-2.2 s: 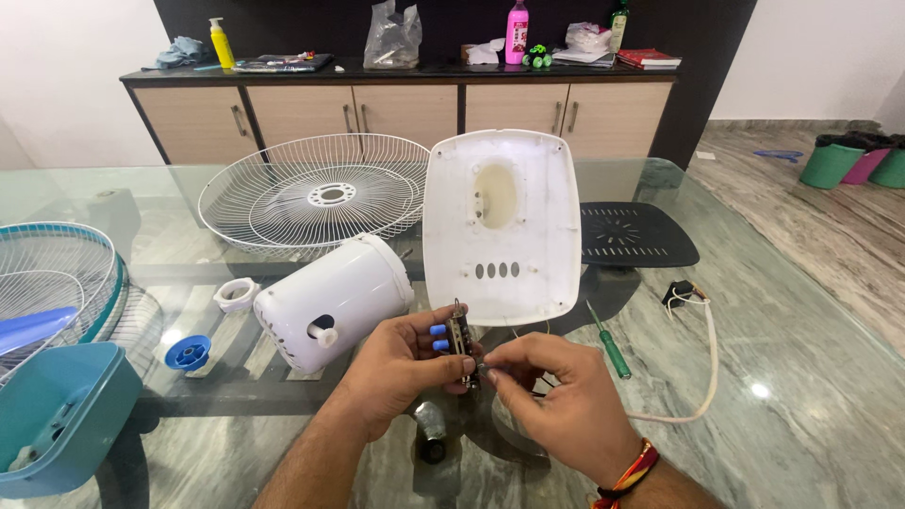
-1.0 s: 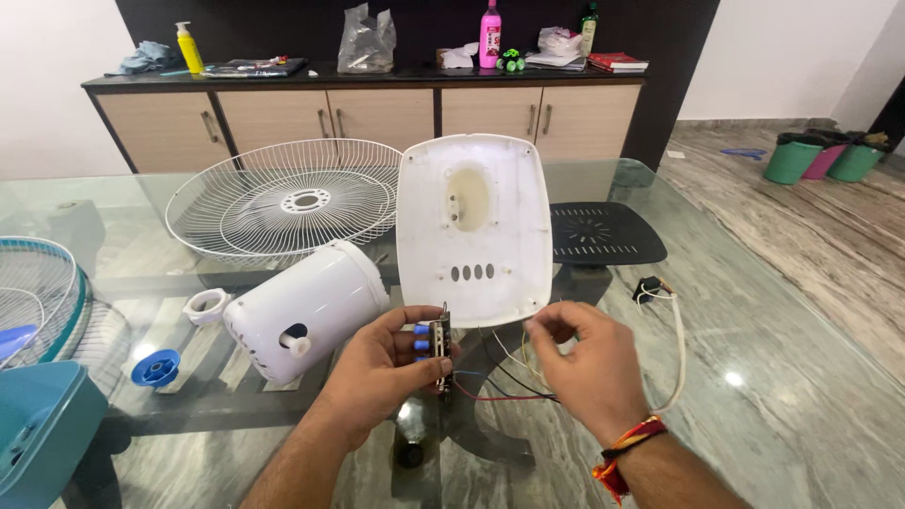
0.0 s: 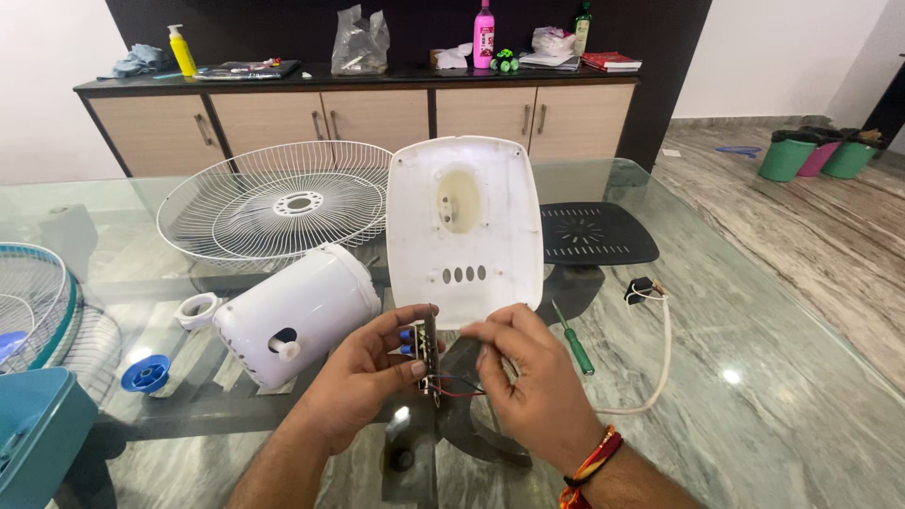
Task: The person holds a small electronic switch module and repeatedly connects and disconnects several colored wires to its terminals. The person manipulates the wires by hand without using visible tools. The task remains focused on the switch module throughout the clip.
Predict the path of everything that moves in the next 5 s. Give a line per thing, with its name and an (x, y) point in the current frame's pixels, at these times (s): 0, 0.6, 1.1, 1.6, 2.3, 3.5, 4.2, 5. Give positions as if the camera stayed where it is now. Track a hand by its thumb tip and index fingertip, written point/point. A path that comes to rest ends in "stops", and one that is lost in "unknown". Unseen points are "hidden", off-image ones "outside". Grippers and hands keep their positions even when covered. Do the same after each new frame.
white cable with colored wires: (467, 387) (479, 391) (480, 390) (480, 389) (478, 393) (469, 411) (470, 402) (465, 405)
left hand: (425, 367)/(435, 313) (424, 368)/(433, 311) (423, 370)/(434, 313) (421, 373)/(437, 310) (429, 377)/(442, 316) (441, 371)/(448, 319) (442, 371)/(449, 325) (444, 383)/(447, 320)
right hand: (486, 353)/(468, 335) (450, 385)/(443, 369) (452, 385)/(445, 369) (454, 383)/(448, 369) (450, 388)/(448, 376) (456, 377)/(454, 380) (465, 381)/(452, 364) (462, 372)/(459, 381)

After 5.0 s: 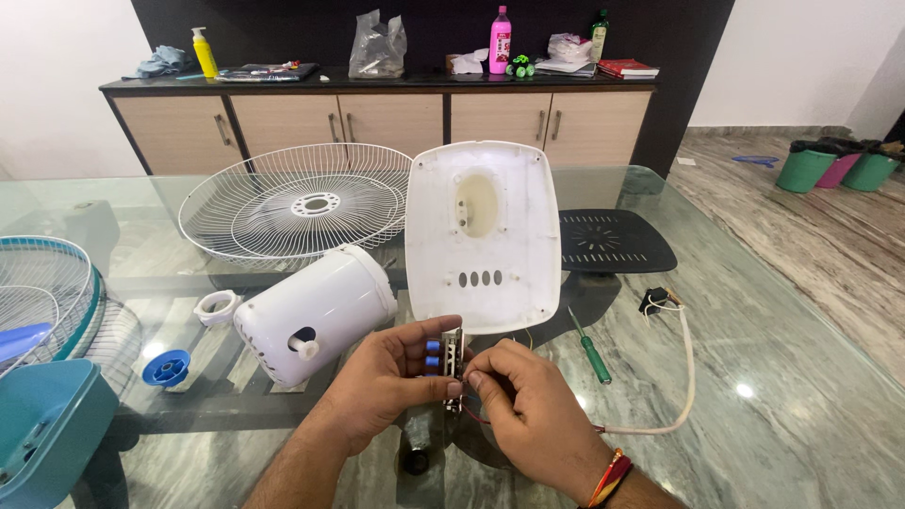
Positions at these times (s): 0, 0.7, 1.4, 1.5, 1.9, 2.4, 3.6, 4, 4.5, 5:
white cable with colored wires: (478, 410) (488, 418) (499, 411) (486, 410) (510, 412) (534, 427) (525, 423) (522, 417) (522, 419) (491, 412)
left hand: (458, 387)/(461, 325) (457, 394)/(462, 336) (450, 394)/(461, 343) (449, 391)/(458, 342) (445, 388)/(456, 339) (448, 387)/(457, 338) (445, 390)/(463, 334) (444, 389)/(464, 335) (445, 389)/(466, 337) (439, 376)/(462, 330)
right hand: (475, 377)/(473, 386) (469, 388)/(469, 400) (465, 395)/(471, 399) (479, 370)/(480, 368) (504, 371)/(516, 346) (522, 375)/(536, 326) (520, 336)/(522, 311) (533, 329)/(531, 310) (524, 338)/(530, 335) (481, 368)/(469, 355)

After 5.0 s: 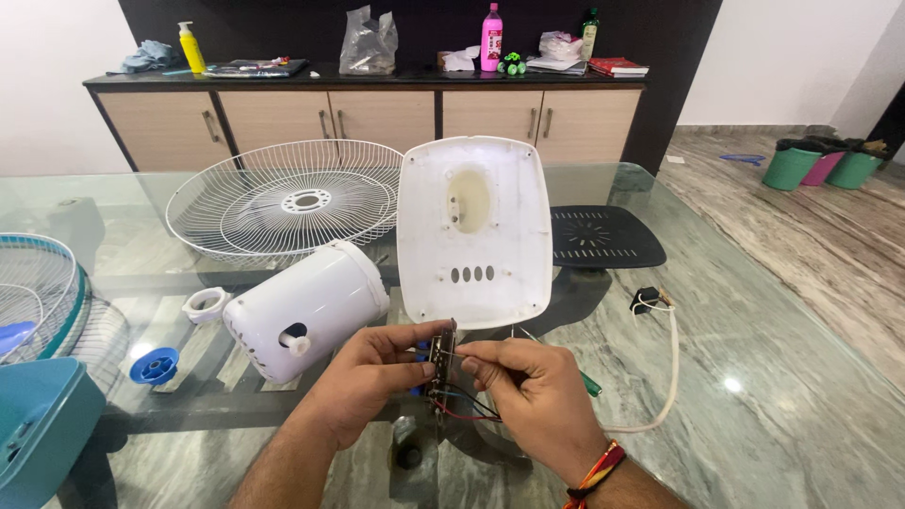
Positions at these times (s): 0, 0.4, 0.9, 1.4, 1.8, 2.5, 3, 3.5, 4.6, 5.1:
left hand: (432, 373)/(455, 328) (435, 372)/(454, 326) (440, 375)/(457, 329) (440, 376)/(457, 330) (440, 376)/(458, 330) (447, 372)/(459, 341) (458, 354)/(455, 351) (464, 335)/(441, 370) (455, 360)/(441, 345) (443, 452)/(452, 333)
right hand: (474, 366)/(462, 352) (465, 372)/(457, 356) (463, 383)/(457, 370) (463, 385)/(457, 372) (462, 385)/(456, 371) (486, 354)/(473, 351) (475, 359)/(467, 356) (468, 370)/(465, 363) (489, 347)/(484, 354) (472, 369)/(464, 367)

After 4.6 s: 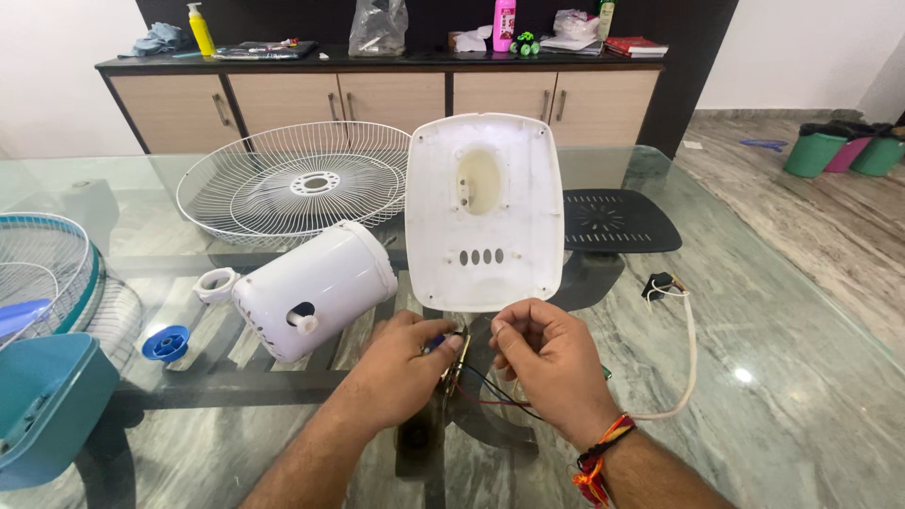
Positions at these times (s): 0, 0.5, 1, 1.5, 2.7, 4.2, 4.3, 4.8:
white cable with colored wires: (503, 396) (494, 389) (489, 382) (484, 388) stops
left hand: (462, 339)/(448, 325) (448, 428)/(459, 312) (457, 412)/(468, 308) (460, 412)/(467, 309) (458, 410)/(467, 304) (438, 355)/(445, 350) (437, 355)/(445, 349) (447, 348)/(450, 341)
right hand: (496, 326)/(491, 334) (479, 348)/(471, 346) (470, 361)/(466, 353) (469, 365)/(465, 358) (468, 361)/(464, 356) (468, 359)/(462, 351) (470, 360)/(464, 351) (470, 352)/(462, 347)

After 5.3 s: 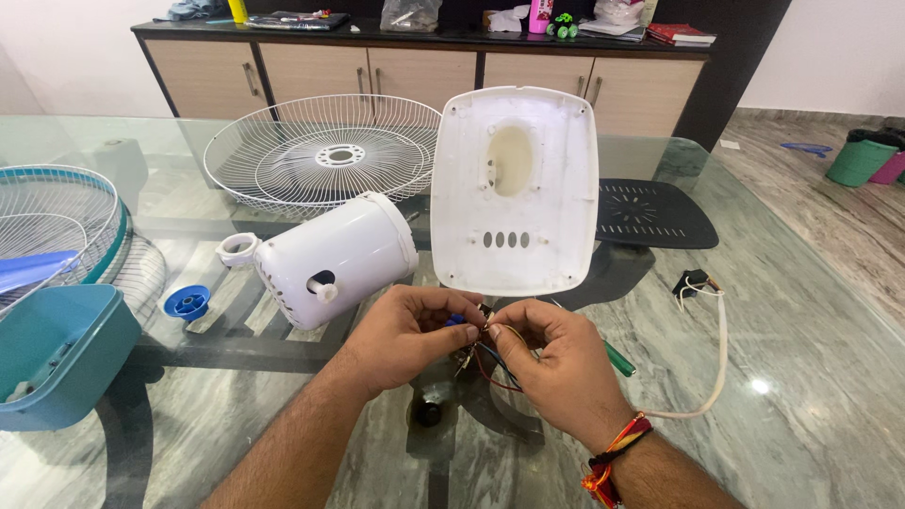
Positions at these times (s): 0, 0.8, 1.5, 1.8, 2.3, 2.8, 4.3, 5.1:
white cable with colored wires: (505, 378) (502, 377) (507, 380) (503, 379) (532, 381) (514, 381) (501, 382) (504, 384)
left hand: (472, 334)/(482, 321) (474, 339)/(480, 314) (476, 344)/(481, 318) (474, 344)/(478, 319) (467, 331)/(468, 300) (456, 341)/(479, 289) (469, 339)/(486, 296) (470, 345)/(473, 331)
right hand: (495, 334)/(486, 331) (497, 349)/(487, 332) (494, 352)/(490, 338) (496, 355)/(494, 347) (552, 307)/(546, 291) (519, 341)/(525, 333) (500, 350)/(491, 339) (496, 348)/(490, 338)

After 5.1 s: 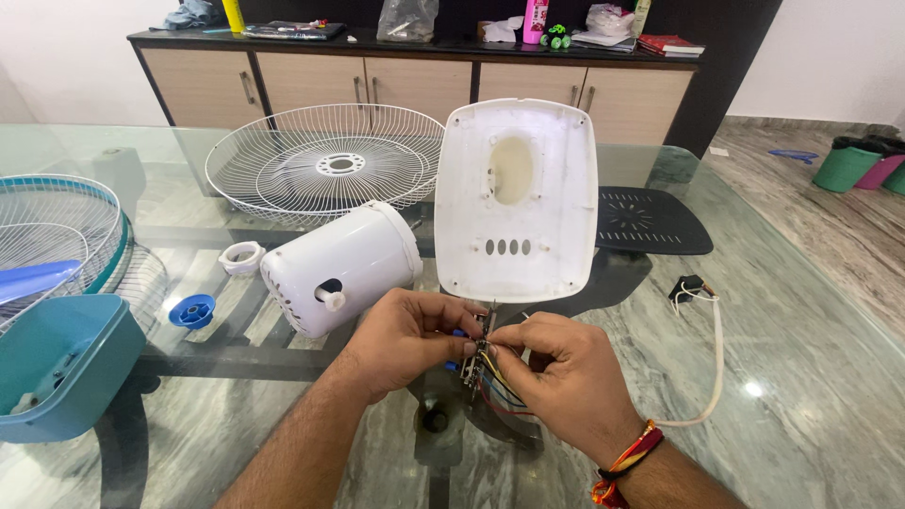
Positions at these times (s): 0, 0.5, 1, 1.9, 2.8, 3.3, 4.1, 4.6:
white cable with colored wires: (505, 390) (506, 390) (508, 389) (516, 396) (517, 400) (517, 399) (522, 401) (510, 393)
right hand: (497, 355)/(490, 345) (500, 357)/(489, 341) (499, 344)/(492, 335) (520, 331)/(514, 299) (536, 327)/(498, 333) (540, 322)/(511, 344) (553, 310)/(526, 320) (504, 347)/(493, 335)

